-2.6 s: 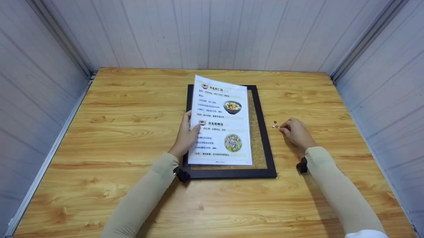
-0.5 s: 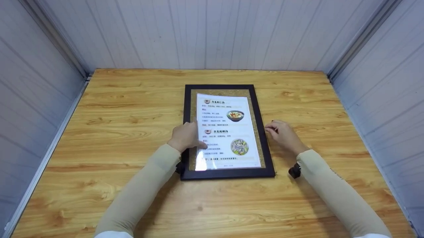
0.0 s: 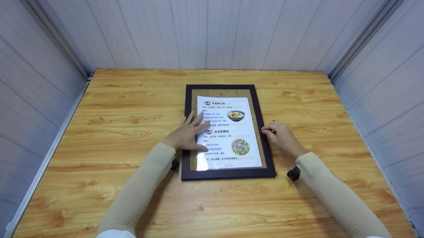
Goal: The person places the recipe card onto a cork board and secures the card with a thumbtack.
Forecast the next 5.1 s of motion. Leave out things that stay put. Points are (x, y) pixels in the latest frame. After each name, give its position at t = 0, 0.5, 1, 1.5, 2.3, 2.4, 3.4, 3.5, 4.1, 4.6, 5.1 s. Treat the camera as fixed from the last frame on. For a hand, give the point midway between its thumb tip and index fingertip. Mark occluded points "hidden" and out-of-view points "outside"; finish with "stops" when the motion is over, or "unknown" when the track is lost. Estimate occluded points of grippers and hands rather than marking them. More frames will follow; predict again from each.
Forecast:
right hand: (260, 130) (252, 137) (251, 141) (251, 152) (252, 159) stops

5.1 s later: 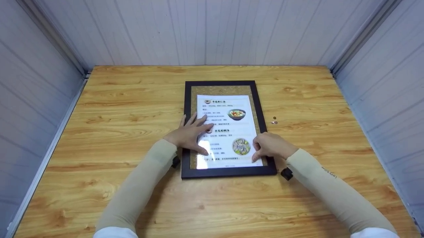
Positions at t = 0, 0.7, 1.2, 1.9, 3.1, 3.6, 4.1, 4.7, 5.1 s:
shiny bluish thumbtack: (276, 122) (276, 122) (276, 123) (275, 121) (268, 110) (255, 104) (249, 99) (244, 100) hidden
right hand: (254, 155) (277, 123) (275, 123) (274, 119) (266, 109) (254, 104) (247, 100) (243, 100) (242, 99)

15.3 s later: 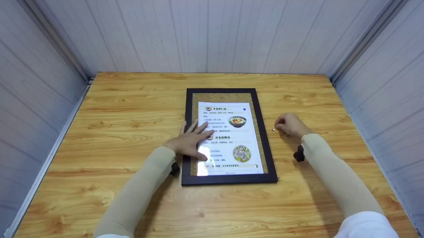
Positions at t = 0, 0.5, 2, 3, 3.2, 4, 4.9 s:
dark metal thumbtack: (275, 126) hidden (250, 128) (217, 148) (210, 157) (203, 170) (204, 170)
right hand: (274, 126) (276, 123) (250, 128) (216, 149) (209, 157) (201, 168) (202, 169)

